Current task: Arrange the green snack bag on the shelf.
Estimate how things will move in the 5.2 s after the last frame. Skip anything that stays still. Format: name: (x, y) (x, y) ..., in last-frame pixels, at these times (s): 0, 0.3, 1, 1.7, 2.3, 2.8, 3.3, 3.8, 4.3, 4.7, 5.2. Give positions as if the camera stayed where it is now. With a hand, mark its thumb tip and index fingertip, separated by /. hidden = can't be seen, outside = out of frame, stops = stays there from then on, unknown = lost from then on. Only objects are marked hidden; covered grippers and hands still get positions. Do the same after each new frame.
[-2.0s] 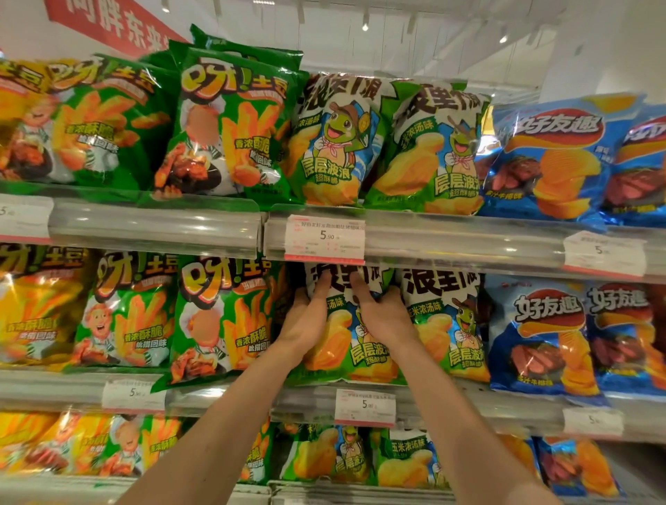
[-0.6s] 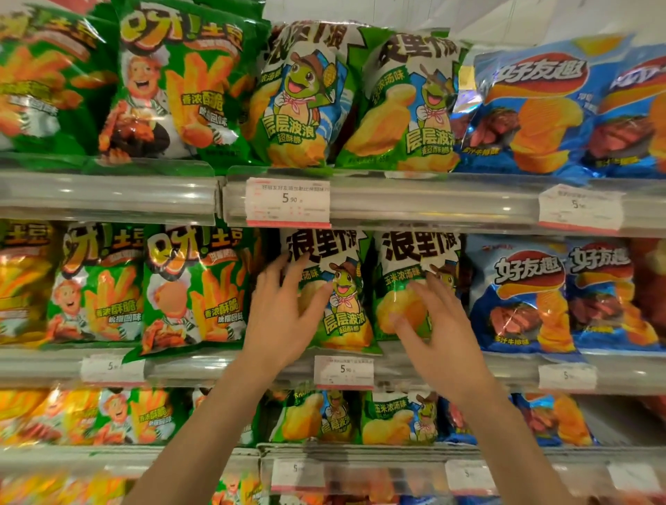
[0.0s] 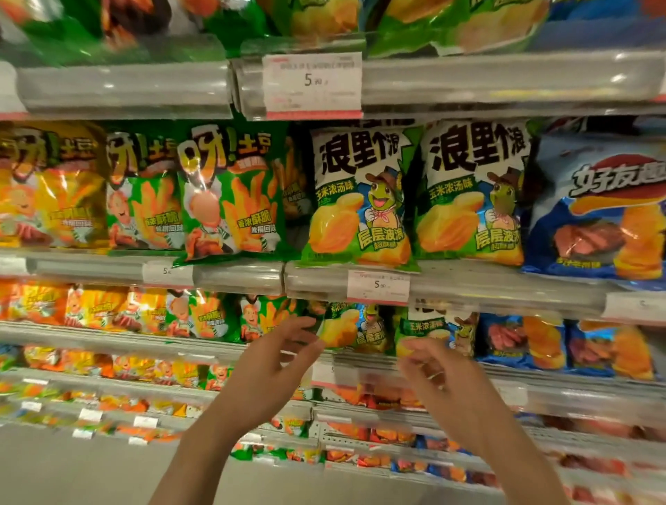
green snack bag: (232, 192) (232, 192) (232, 192) (241, 195) (244, 199) (248, 198) (254, 199) (254, 199) (243, 197) stops
left hand: (319, 343)/(319, 319) (258, 324)/(270, 315) (136, 243)/(148, 230) (203, 160)/(198, 161) (200, 155)/(210, 162) (202, 156)/(222, 162) (203, 152)/(217, 161) (205, 155)/(212, 162) (182, 208)/(178, 178) (156, 261)/(164, 247) (100, 262)/(116, 261)
right hand: (398, 360)/(396, 340) (369, 368)/(369, 351) (253, 269)/(266, 252) (249, 176)/(270, 173) (234, 156)/(265, 164) (228, 150)/(264, 160) (254, 154)/(277, 163) (245, 152)/(282, 161) (251, 217)/(285, 194) (254, 285)/(265, 273) (202, 302)/(189, 287)

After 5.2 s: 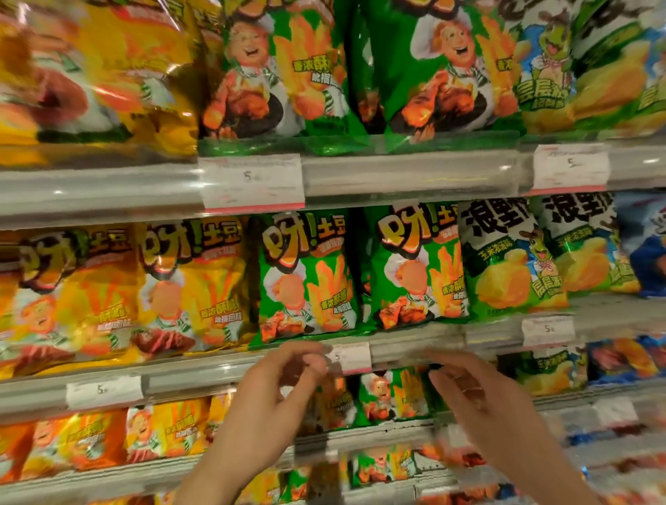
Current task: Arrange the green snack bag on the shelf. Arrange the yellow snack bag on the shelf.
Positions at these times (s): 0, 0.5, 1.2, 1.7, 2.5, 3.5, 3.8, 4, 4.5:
left hand: (321, 359)/(329, 354) (253, 302)/(243, 265) (281, 242)/(268, 244) (278, 233)/(250, 219) (287, 236)/(278, 217) (171, 406)/(183, 386) (110, 426)/(130, 407) (81, 423)/(102, 402) (110, 316)/(102, 285)
right hand: (434, 381)/(426, 367) (319, 284)/(334, 260) (305, 234)/(343, 237) (313, 230)/(355, 212) (317, 228)/(332, 208) (266, 417)/(276, 395) (213, 439)/(228, 410) (206, 423)/(208, 403) (198, 326)/(221, 296)

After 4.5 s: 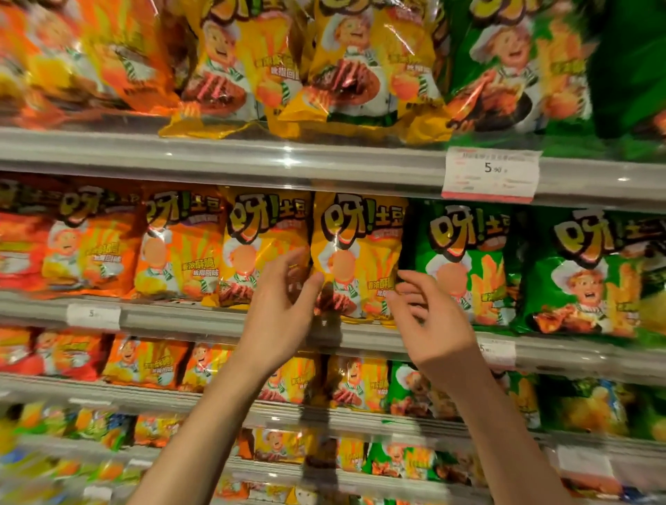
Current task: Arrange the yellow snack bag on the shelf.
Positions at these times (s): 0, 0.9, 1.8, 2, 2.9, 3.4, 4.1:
left hand: (322, 271)/(305, 245) (340, 224)/(324, 226) (345, 236)/(350, 222) (344, 235)/(356, 226) (284, 314)/(289, 297) (191, 326)/(200, 322) (206, 238)/(201, 213)
right hand: (388, 294)/(395, 272) (377, 236)/(405, 230) (375, 234)/(395, 208) (375, 239)/(380, 218) (373, 326)/(375, 313) (284, 361)/(292, 352) (248, 239)/(286, 224)

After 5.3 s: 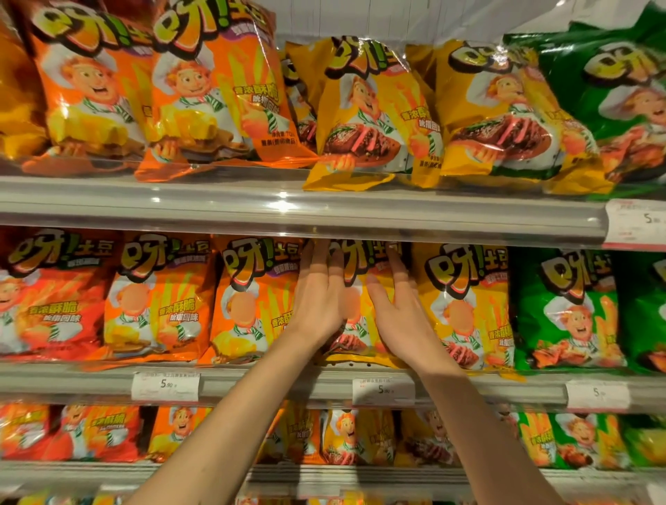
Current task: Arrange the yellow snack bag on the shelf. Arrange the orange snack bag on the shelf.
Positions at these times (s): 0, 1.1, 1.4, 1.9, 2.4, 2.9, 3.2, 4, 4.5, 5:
left hand: (332, 256)/(324, 234) (342, 262)/(319, 255) (340, 252)/(312, 238) (342, 268)/(334, 246) (340, 288)/(326, 255) (289, 385)/(293, 367) (212, 407)/(228, 392) (152, 328)/(159, 299) (246, 262)/(228, 237) (246, 260)/(227, 235)
right hand: (371, 273)/(391, 244) (382, 262)/(396, 270) (383, 263)/(404, 268) (380, 277)/(397, 259) (381, 300)/(399, 270) (369, 416)/(365, 394) (303, 442)/(307, 426) (239, 330)/(235, 328) (264, 269)/(297, 241) (278, 272)/(297, 242)

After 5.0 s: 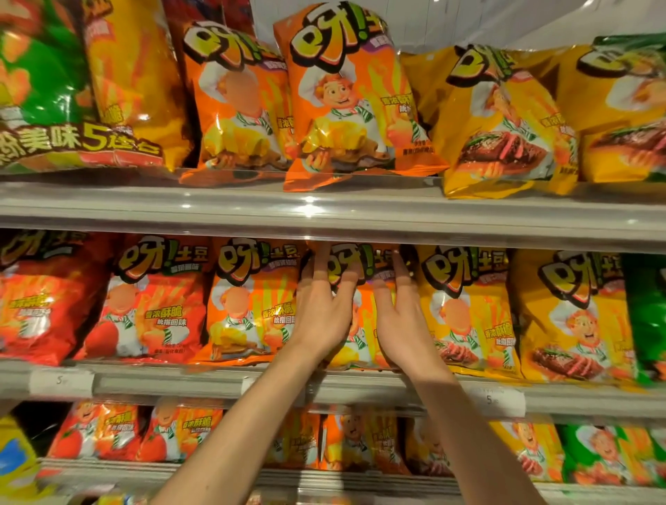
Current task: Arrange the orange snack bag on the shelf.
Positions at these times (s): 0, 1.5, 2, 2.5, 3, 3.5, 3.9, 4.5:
left hand: (349, 266)/(324, 242) (337, 281)/(315, 254) (337, 268)/(329, 245) (347, 282)/(331, 253) (279, 348)/(280, 315) (147, 401)/(159, 370) (119, 361)/(127, 338) (240, 267)/(228, 274)
right hand: (382, 279)/(395, 249) (376, 265)/(400, 269) (376, 286)/(367, 279) (373, 282)/(395, 255) (368, 356)/(372, 329) (262, 427)/(275, 403) (217, 378)/(238, 353) (264, 277)/(309, 277)

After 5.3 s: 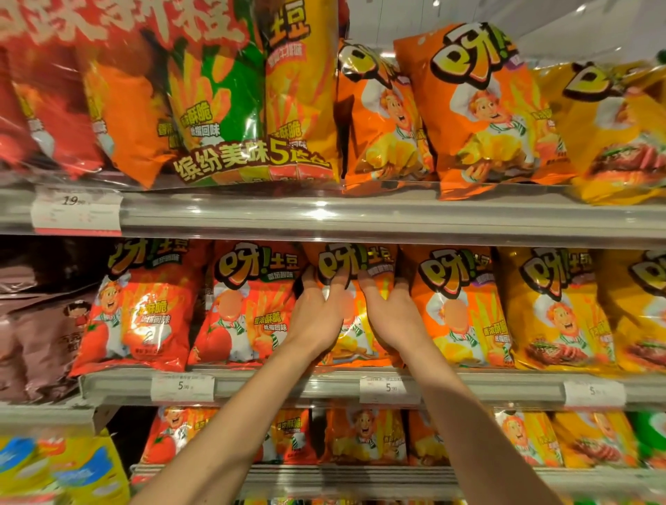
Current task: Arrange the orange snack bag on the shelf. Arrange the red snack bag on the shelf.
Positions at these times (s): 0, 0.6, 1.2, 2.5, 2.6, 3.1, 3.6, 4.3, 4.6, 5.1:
red snack bag: (248, 304) (248, 304) (248, 304) (248, 304) (248, 304) (248, 304) (254, 300) (259, 298) stops
left hand: (345, 271)/(316, 266) (334, 276)/(328, 250) (337, 285)/(340, 269) (258, 393)/(262, 374) (233, 394)/(241, 373) (185, 323)/(189, 299) (239, 275)/(223, 249) (247, 271)/(236, 273) (241, 271)/(228, 278) (237, 268)/(228, 271)
right hand: (365, 271)/(394, 277) (372, 279)/(383, 254) (369, 289)/(381, 264) (351, 421)/(353, 401) (332, 423)/(337, 403) (252, 316)/(274, 302) (258, 284)/(302, 266) (261, 263)/(293, 277) (264, 266)/(297, 280) (268, 272)/(306, 276)

